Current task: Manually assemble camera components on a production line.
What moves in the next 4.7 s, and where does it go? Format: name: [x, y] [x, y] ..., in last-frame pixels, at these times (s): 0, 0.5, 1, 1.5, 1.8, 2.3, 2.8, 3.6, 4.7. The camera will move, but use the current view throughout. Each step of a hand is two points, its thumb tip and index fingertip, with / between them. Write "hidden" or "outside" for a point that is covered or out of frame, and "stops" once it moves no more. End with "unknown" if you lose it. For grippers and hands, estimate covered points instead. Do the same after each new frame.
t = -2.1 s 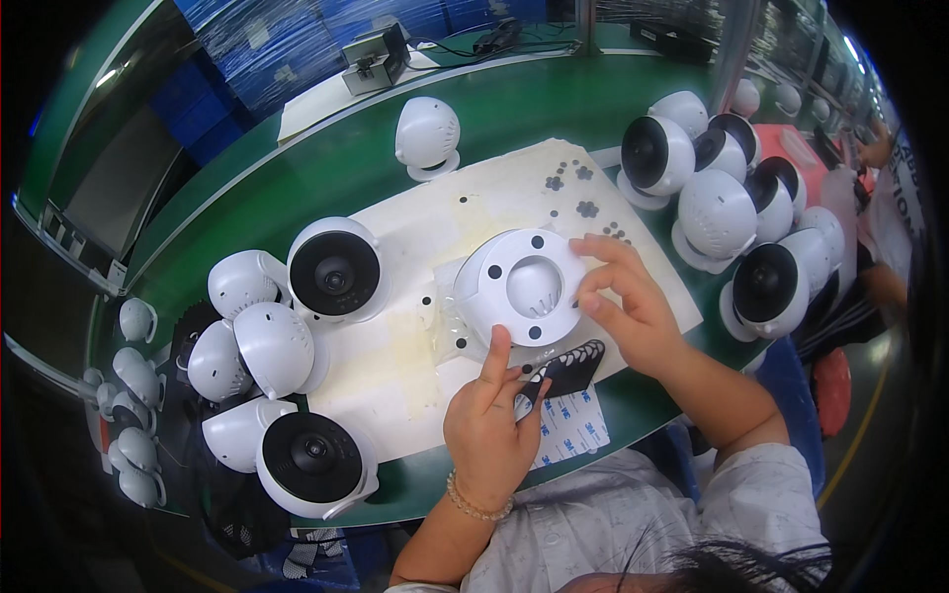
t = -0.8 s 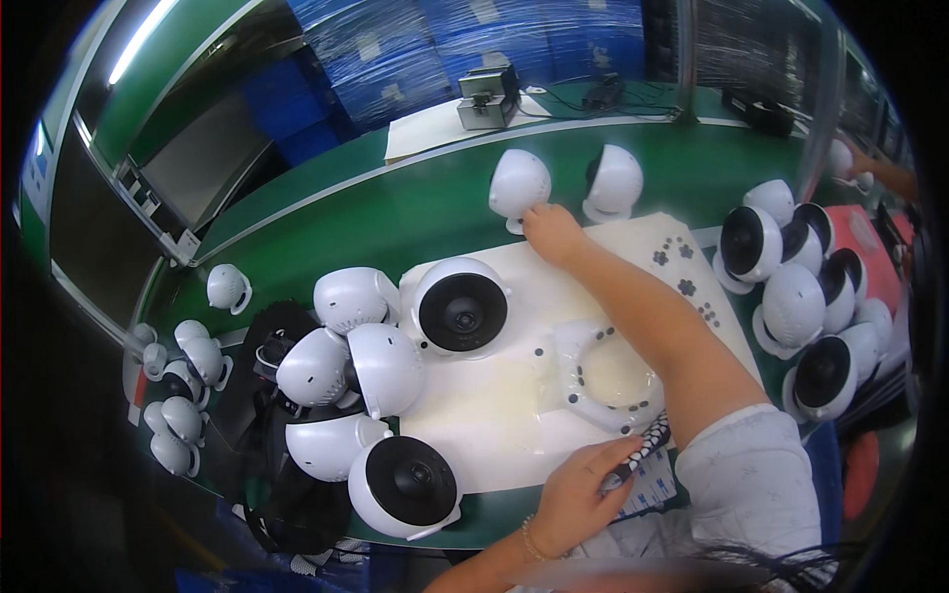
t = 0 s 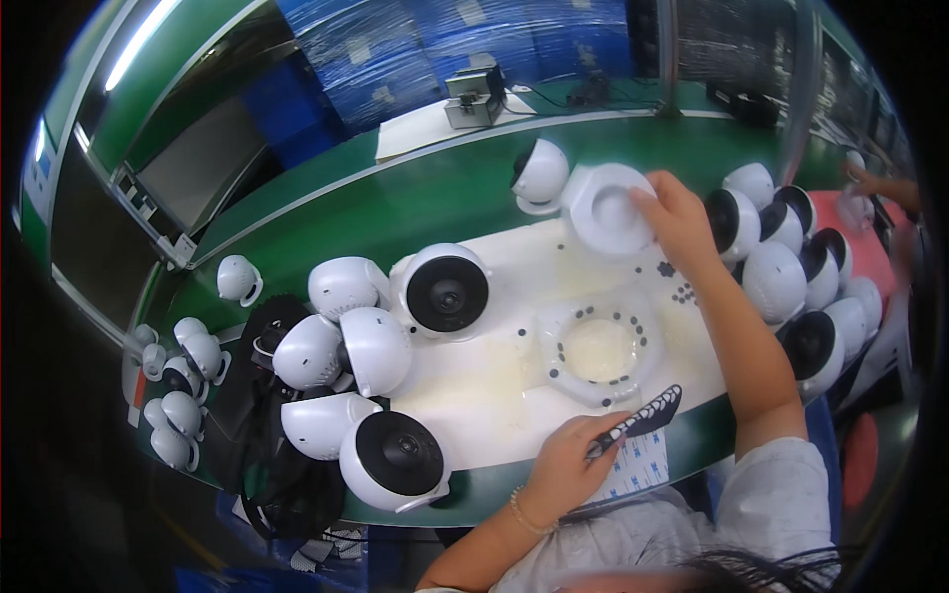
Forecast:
white dome camera: [608, 208] [619, 325] stops
black adhesive pad sheet: [638, 420] [608, 408] [600, 419] [597, 419] [619, 415] [604, 423] [632, 401] stops
left hand: [618, 442]/[624, 415] [592, 423]/[583, 411] [590, 423]/[581, 421] [596, 422]/[586, 424] [596, 421]/[586, 428] [597, 427]/[590, 428] [611, 420]/[608, 406] stops
right hand: [633, 195]/[636, 192] [657, 366]/[657, 323] [644, 407]/[643, 400] [629, 411]/[621, 396] [639, 412]/[647, 396] [635, 431]/[635, 428] [662, 297]/[661, 232] [661, 325]/[650, 284] [637, 347]/[630, 327]

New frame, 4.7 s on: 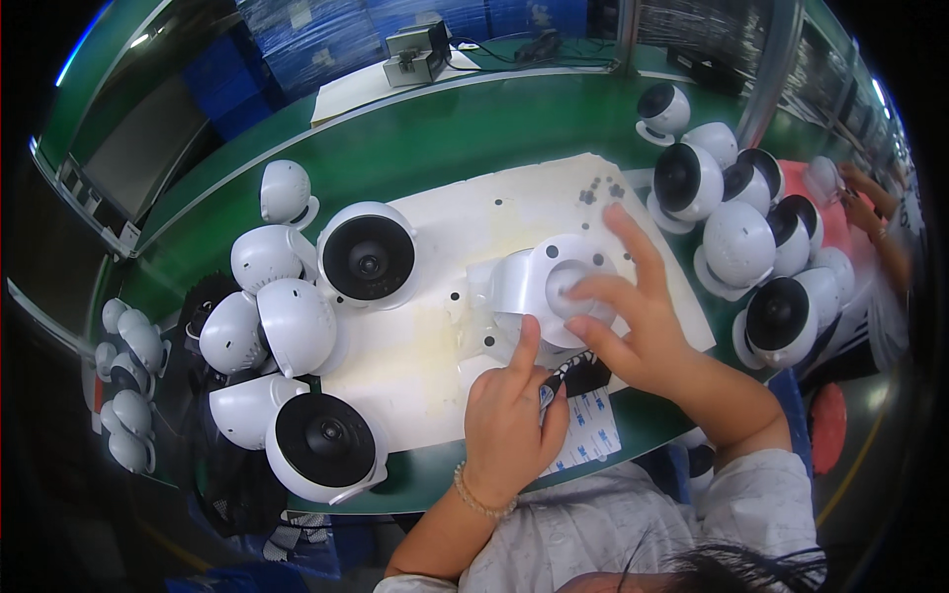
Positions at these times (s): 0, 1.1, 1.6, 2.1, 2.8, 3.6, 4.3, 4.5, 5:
white dome camera: [555, 291] [555, 291] [555, 291] [555, 291] [555, 291] [566, 113] [702, 111] stops
white dome camera: [286, 193] [286, 193] [286, 193] [286, 193] [286, 193] [286, 193] [466, 133] [506, 188] [549, 299]
black adhesive pad sheet: [575, 375] [576, 377] [570, 382] [585, 382] [581, 381] [583, 383] [599, 394] [591, 393] [555, 377]
left hand: [555, 394]/[548, 377] [544, 400]/[561, 369] [539, 398]/[551, 374] [539, 394]/[546, 377] [541, 389]/[542, 378] [552, 420]/[562, 378] [561, 433]/[582, 386] [555, 433]/[571, 394] [534, 396]/[522, 394]
right hand: [584, 314]/[574, 291] [578, 370]/[567, 342] [569, 399]/[570, 393] [605, 333]/[605, 325] [606, 345]/[605, 328] [553, 158]/[559, 154] [489, 127]/[497, 125] [558, 158]/[552, 164] [612, 359]/[613, 305]

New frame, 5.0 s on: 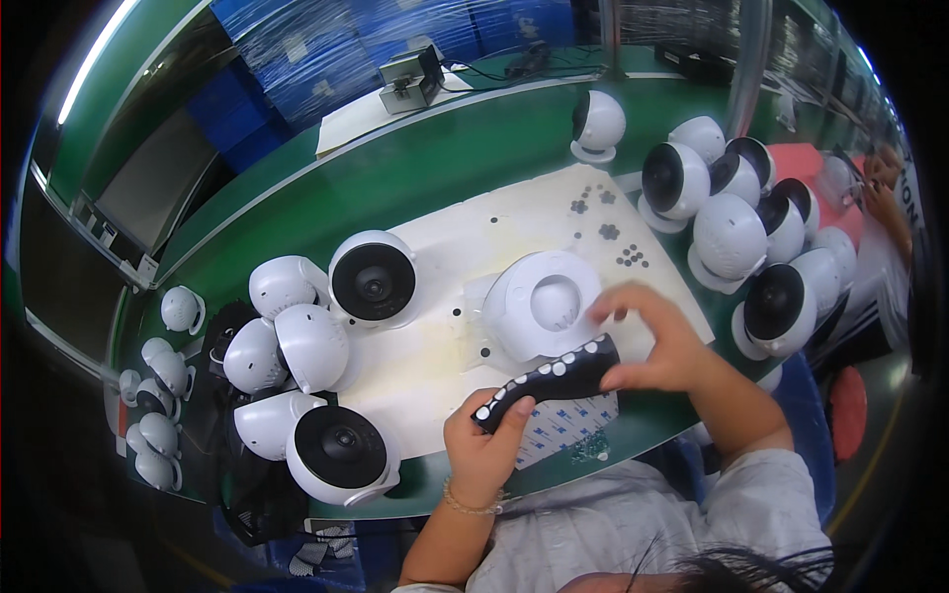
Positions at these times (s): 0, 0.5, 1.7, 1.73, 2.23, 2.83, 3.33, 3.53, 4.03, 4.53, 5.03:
black adhesive pad sheet: [549, 380] [549, 387] [578, 391] [582, 388] [579, 379] stops
left hand: [531, 399]/[522, 398] [527, 406]/[516, 401] [547, 411]/[547, 393] [551, 409]/[554, 389] [538, 419]/[550, 388] stops
right hand: [601, 360]/[598, 309] [616, 358]/[606, 341] [596, 321]/[600, 257] [597, 289]/[605, 209] [578, 263]/[569, 192] [543, 293]/[536, 220] [543, 292]/[537, 221] [542, 293]/[532, 230] [561, 312]/[541, 264] [546, 287]/[554, 242] [545, 285]/[551, 241]

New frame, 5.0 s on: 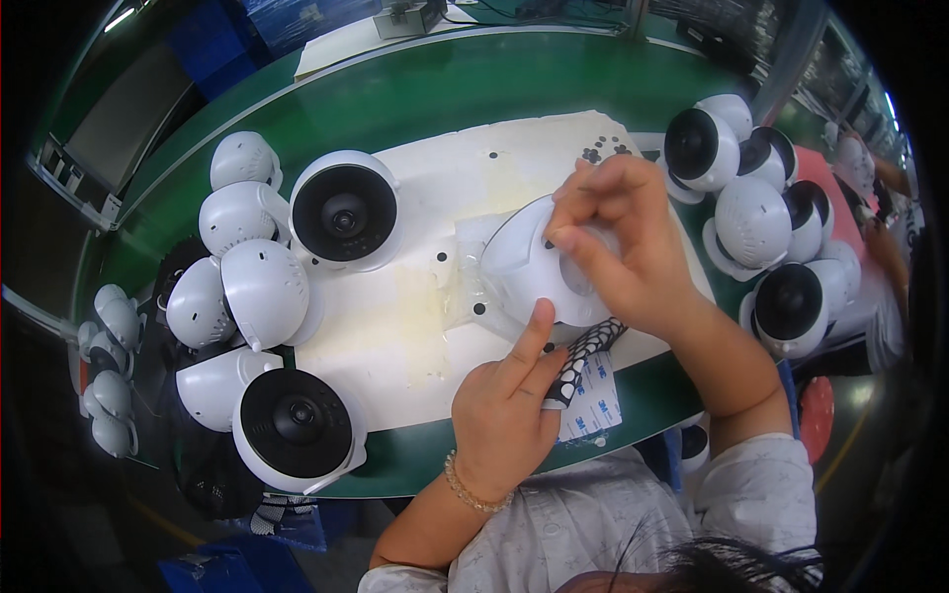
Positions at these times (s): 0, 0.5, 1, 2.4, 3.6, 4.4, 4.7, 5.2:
white dome camera: [549, 267] [549, 267] [549, 267] [549, 267] [549, 267] [549, 267] [576, 249] [620, 64]
left hand: [536, 394]/[555, 357] [535, 393]/[552, 358] [538, 389]/[557, 354] [560, 373]/[555, 359] [549, 373]/[549, 357] [553, 372]/[543, 356] [545, 375]/[546, 354] [567, 397]/[563, 358]
right hand: [567, 238]/[588, 184] [590, 290]/[583, 257] [596, 311]/[594, 307] [602, 374]/[610, 320] [639, 284]/[636, 279] [636, 317]/[631, 284] [611, 219]/[586, 222] [592, 118]/[598, 118]

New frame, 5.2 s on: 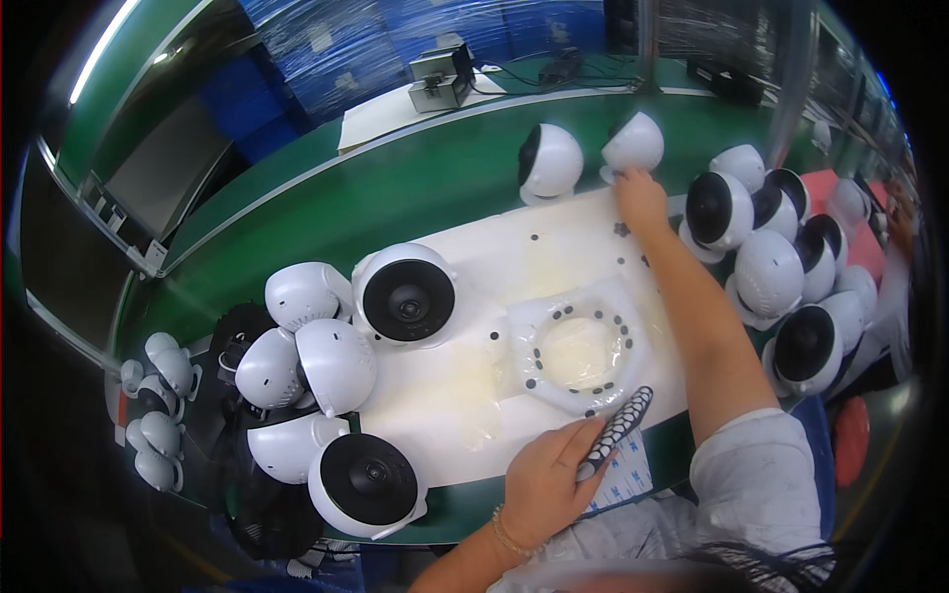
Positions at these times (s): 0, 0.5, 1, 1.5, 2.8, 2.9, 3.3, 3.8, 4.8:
white dome camera: [633, 147] [754, 164] [754, 164] [754, 164] [754, 164] [754, 164] [754, 164] [754, 164] hidden
white dome camera: [550, 162] [561, 136] [621, 318] [593, 337] stops
black adhesive pad sheet: [615, 430] [618, 438] [610, 427] [595, 423] [583, 437] [584, 438] [617, 422] [610, 419] [609, 420]
left hand: [602, 451]/[597, 418] [596, 466]/[605, 421] [594, 446]/[586, 425] [572, 441]/[561, 429] [579, 440]/[565, 438] [579, 440]/[569, 434] [589, 439]/[593, 418] [581, 441]/[583, 425] [574, 450]/[590, 420]
right hand: [614, 186]/[620, 184] [547, 174]/[553, 163] [656, 268]/[638, 270] [648, 434]/[645, 363] [622, 431]/[620, 418] [625, 433]/[623, 425] [638, 301]/[637, 226] [624, 290]/[605, 223] [591, 331]/[571, 287]

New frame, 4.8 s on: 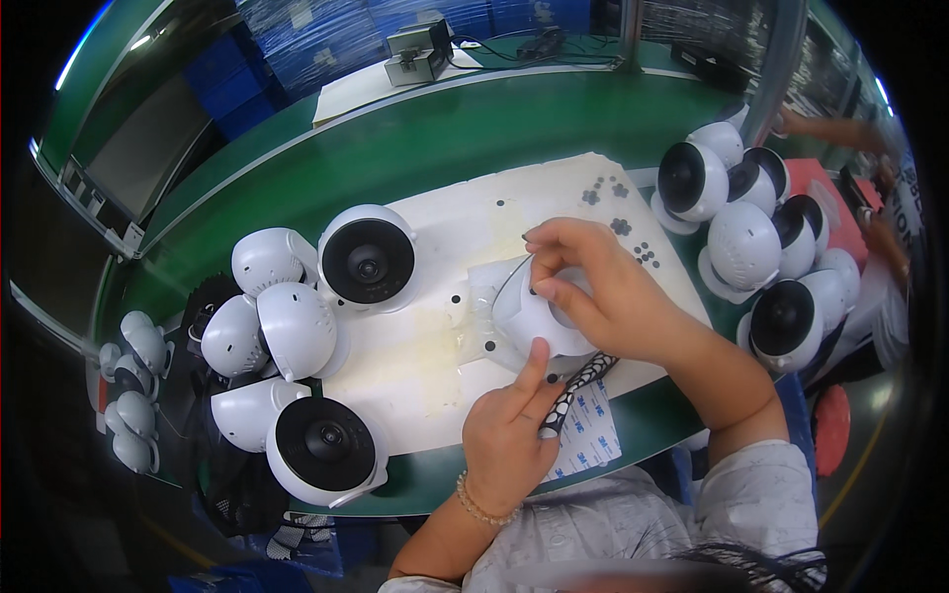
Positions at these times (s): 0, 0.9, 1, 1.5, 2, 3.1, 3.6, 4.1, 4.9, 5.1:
left hand: [541, 419]/[556, 388] [555, 397]/[547, 386] [556, 396]/[548, 389] [561, 398]/[557, 382] [565, 392]/[555, 382] [556, 401]/[554, 380] stops
right hand: [555, 291]/[532, 242] [590, 339]/[590, 335] [591, 340]/[588, 335] [594, 354]/[589, 337] [591, 356]/[591, 340] [589, 340]/[591, 338] [595, 337]/[594, 334] [591, 342]/[591, 338] [585, 390]/[587, 374] [597, 385]/[605, 377]

